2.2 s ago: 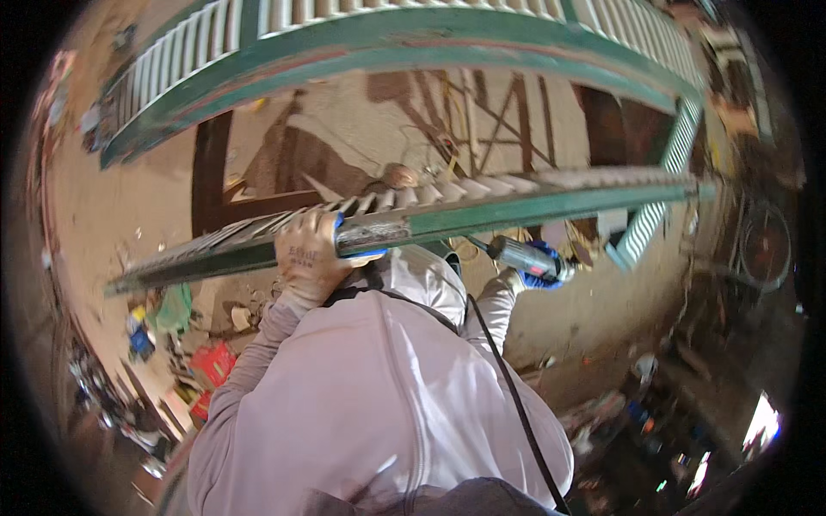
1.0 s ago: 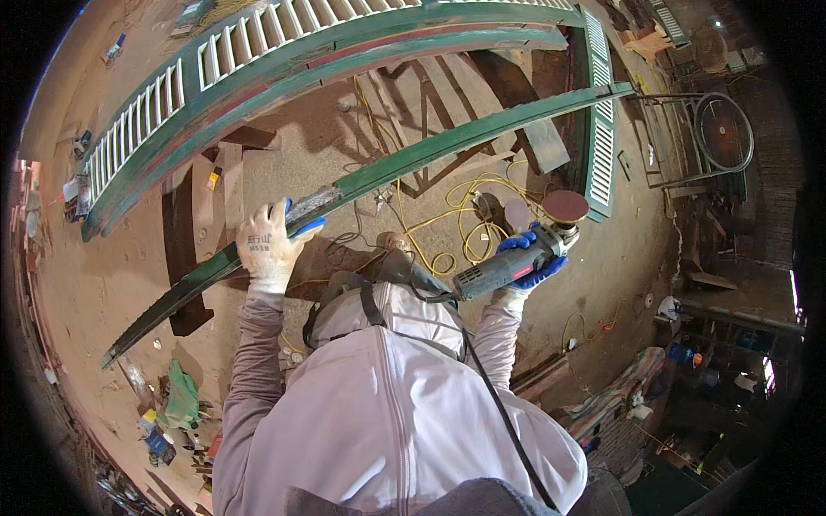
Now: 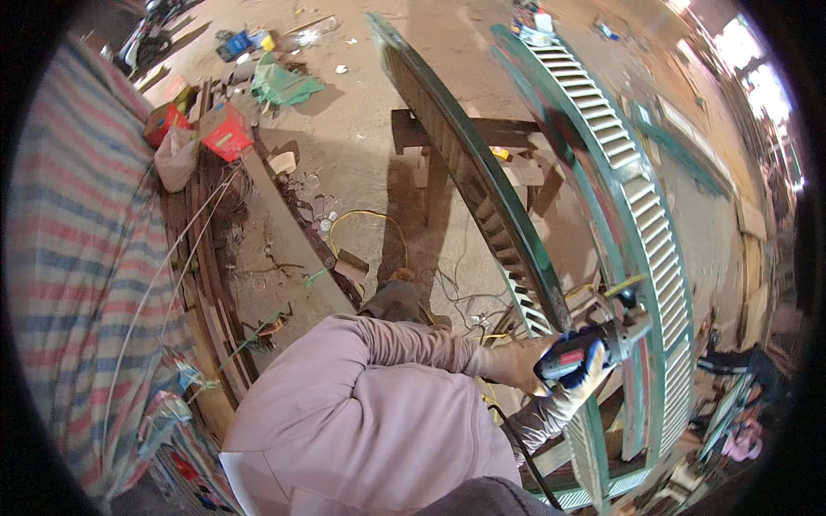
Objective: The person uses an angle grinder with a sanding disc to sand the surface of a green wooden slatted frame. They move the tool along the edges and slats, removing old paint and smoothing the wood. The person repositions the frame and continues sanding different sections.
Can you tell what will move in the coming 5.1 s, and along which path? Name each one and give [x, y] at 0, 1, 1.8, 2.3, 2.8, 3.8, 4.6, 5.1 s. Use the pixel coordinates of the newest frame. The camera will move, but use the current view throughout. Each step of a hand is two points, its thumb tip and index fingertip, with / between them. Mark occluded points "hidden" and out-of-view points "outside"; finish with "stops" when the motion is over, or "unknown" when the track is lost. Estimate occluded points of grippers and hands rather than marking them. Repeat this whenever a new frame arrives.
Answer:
angle grinder with sanding disc: [591, 346] [500, 122] [439, 25] [404, 9] stops
green louvered wooden shutter: [536, 277] [448, 122] [403, 48] [412, 70] [405, 61] [412, 77] [405, 64] [404, 61]
left hand: [550, 398]/[573, 340] [495, 190]/[486, 152] [360, 31]/[374, 35] [406, 47]/[410, 55] [403, 38]/[409, 52] [414, 54]/[412, 59] [406, 39]/[407, 52] [403, 42]/[404, 48]
right hand: [596, 347]/[607, 332] [505, 101]/[526, 99] [425, 29]/[453, 17] [386, 9]/[422, 7] stops

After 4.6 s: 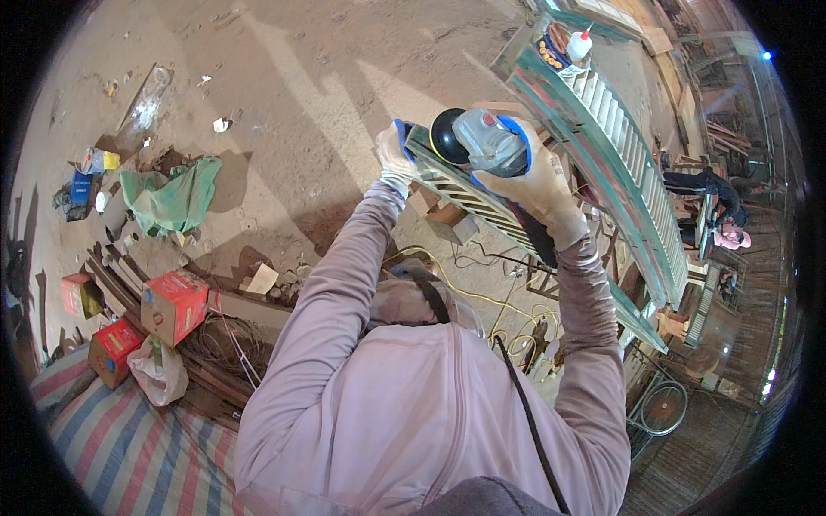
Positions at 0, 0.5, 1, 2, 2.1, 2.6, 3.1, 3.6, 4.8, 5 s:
angle grinder with sanding disc: [490, 148] [479, 139] [494, 151] [473, 136] [488, 147] [597, 229] [632, 288] [649, 309] [633, 295] [632, 291]
green louvered wooden shutter: [497, 214] [498, 212] [499, 215] [495, 211] [496, 212] [525, 218] [580, 254] [610, 279] stops
left hand: [412, 123]/[413, 135] [409, 129]/[406, 132] [403, 126]/[412, 134] [410, 131]/[411, 136] [403, 126]/[410, 134] [378, 115]/[403, 122] [498, 217]/[510, 156] [538, 250]/[545, 207] [540, 249]/[540, 221] [543, 249]/[544, 221]
right hand: [479, 178]/[504, 121] [467, 169]/[490, 109] [482, 179]/[506, 122] [462, 167]/[487, 111] [475, 177]/[500, 122] [583, 240]/[607, 211] [623, 292]/[642, 273] [642, 313]/[656, 296] [626, 309]/[640, 281] [626, 307]/[639, 276]

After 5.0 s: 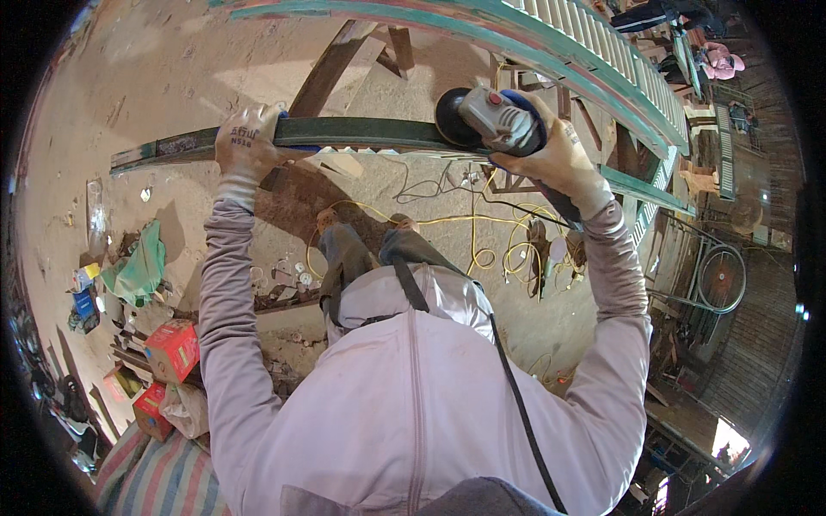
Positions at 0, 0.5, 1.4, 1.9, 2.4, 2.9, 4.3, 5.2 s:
angle grinder with sanding disc: [501, 126] [454, 108] [511, 125] [475, 114] [522, 130] [467, 112] [446, 109] [600, 242]
green louvered wooden shutter: [400, 137] [380, 130] [404, 133] [390, 133] [402, 133] [385, 132] [372, 132] [439, 138]
right hand: [497, 159]/[508, 97] [458, 149]/[463, 77] [506, 158]/[519, 95] [472, 152]/[485, 85] [511, 157]/[526, 100] [464, 149]/[475, 84] [449, 151]/[459, 81] [611, 223]/[626, 211]

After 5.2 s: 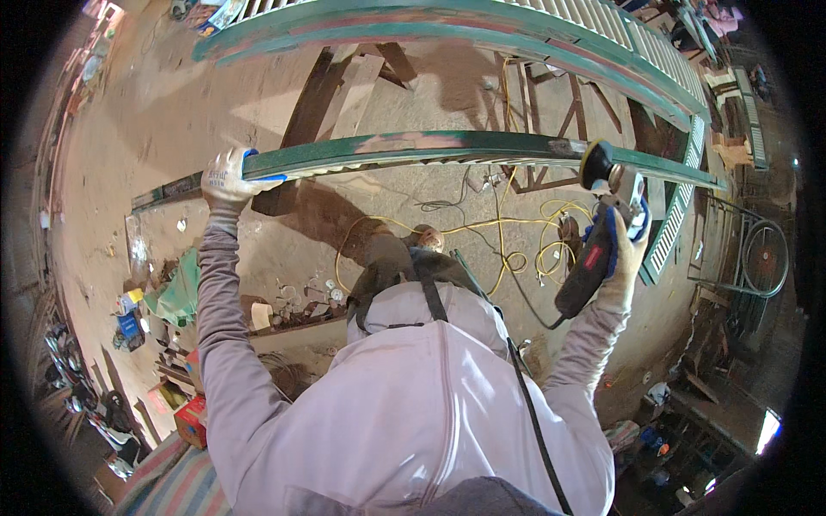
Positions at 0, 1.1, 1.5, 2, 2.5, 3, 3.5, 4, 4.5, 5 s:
angle grinder with sanding disc: [604, 235] [678, 255] [705, 193] [691, 161] [684, 159] [674, 153] [681, 156] [684, 158] [673, 152] [690, 160]
green louvered wooden shutter: [413, 148] [599, 158] [607, 158] [599, 158] stops
left hand: [278, 177]/[251, 155] [537, 162]/[543, 114] [589, 168]/[575, 141] [566, 153]/[562, 137] [567, 151]/[565, 135] [579, 162]/[565, 136] [576, 162]/[561, 135] [576, 159]/[564, 134] [583, 163]/[566, 137] [584, 160]/[567, 138]
right hand: [612, 212]/[631, 195] [680, 245]/[694, 237] [698, 201]/[709, 179] [688, 177]/[693, 143] [687, 179]/[685, 141] [679, 177]/[672, 133] [686, 178]/[681, 138] [686, 180]/[683, 140] [677, 178]/[671, 132] [692, 181]/[691, 143]

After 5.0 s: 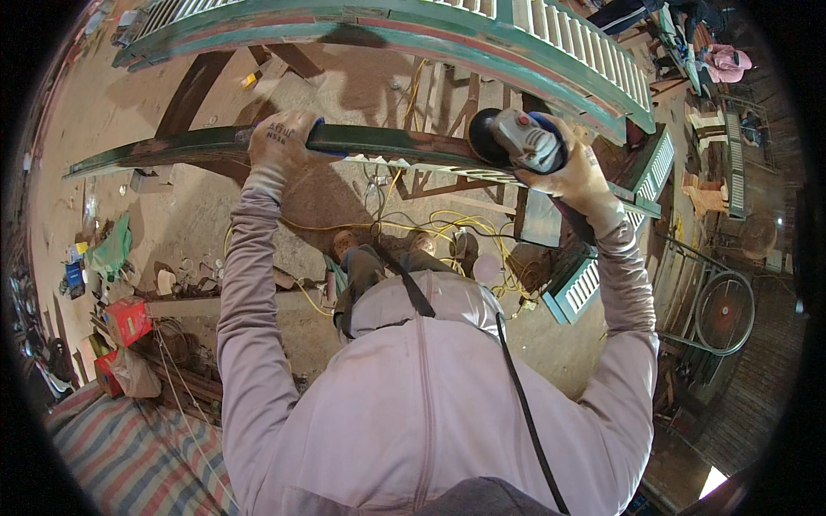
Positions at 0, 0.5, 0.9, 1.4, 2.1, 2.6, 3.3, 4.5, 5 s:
angle grinder with sanding disc: [524, 142] [432, 117] [505, 138] [610, 194] [674, 223] [669, 219] [668, 219] stops
green louvered wooden shutter: [368, 143] [358, 142] [367, 144] [416, 149] [483, 161] stops
left hand: [337, 149]/[311, 124] [338, 153]/[313, 124] [338, 155]/[311, 125] [321, 148]/[308, 115] [426, 153]/[417, 126] [413, 148]/[410, 123] [416, 154]/[410, 124] stops
right hand: [520, 174]/[534, 117] [435, 158]/[443, 87] [503, 172]/[516, 112] [597, 204]/[620, 179] [671, 213]/[681, 208] [663, 214]/[675, 207] [664, 214]/[675, 206] stops

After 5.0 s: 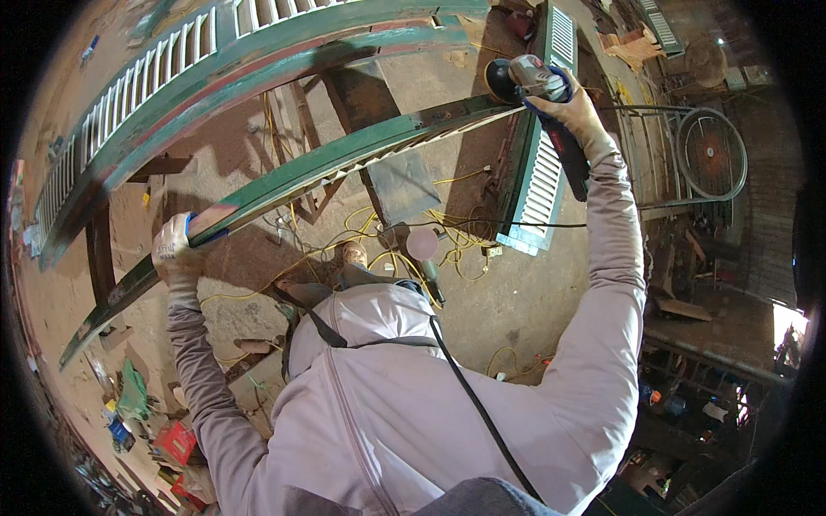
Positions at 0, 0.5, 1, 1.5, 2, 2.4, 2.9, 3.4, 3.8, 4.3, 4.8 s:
angle grinder with sanding disc: [542, 93] [561, 95] [530, 94] [538, 94] [586, 146] [548, 239] [534, 251] [540, 246] [520, 248] [453, 280] [409, 440]
green louvered wooden shutter: [277, 190] [278, 187] [276, 189] [276, 189] [281, 188] [287, 186] [230, 217] [185, 247] [205, 233] [201, 201] [214, 186]
left hand: [213, 232]/[186, 213] [217, 233]/[188, 213] [218, 233]/[187, 212] [215, 232]/[188, 213] [217, 233]/[188, 213] [221, 232]/[192, 214] [213, 229]/[175, 195] [164, 252]/[135, 239] [216, 241]/[185, 225] [203, 183]/[186, 166] [205, 134]/[193, 128]
right hand: [529, 99]/[544, 73] [547, 96]/[560, 74] [516, 104]/[530, 71] [524, 100]/[537, 72] [580, 131]/[593, 123] [556, 208]/[567, 202] [562, 213]/[545, 208] [568, 214]/[546, 206] [570, 209]/[541, 193] [532, 270]/[479, 228] [451, 463]/[447, 436]

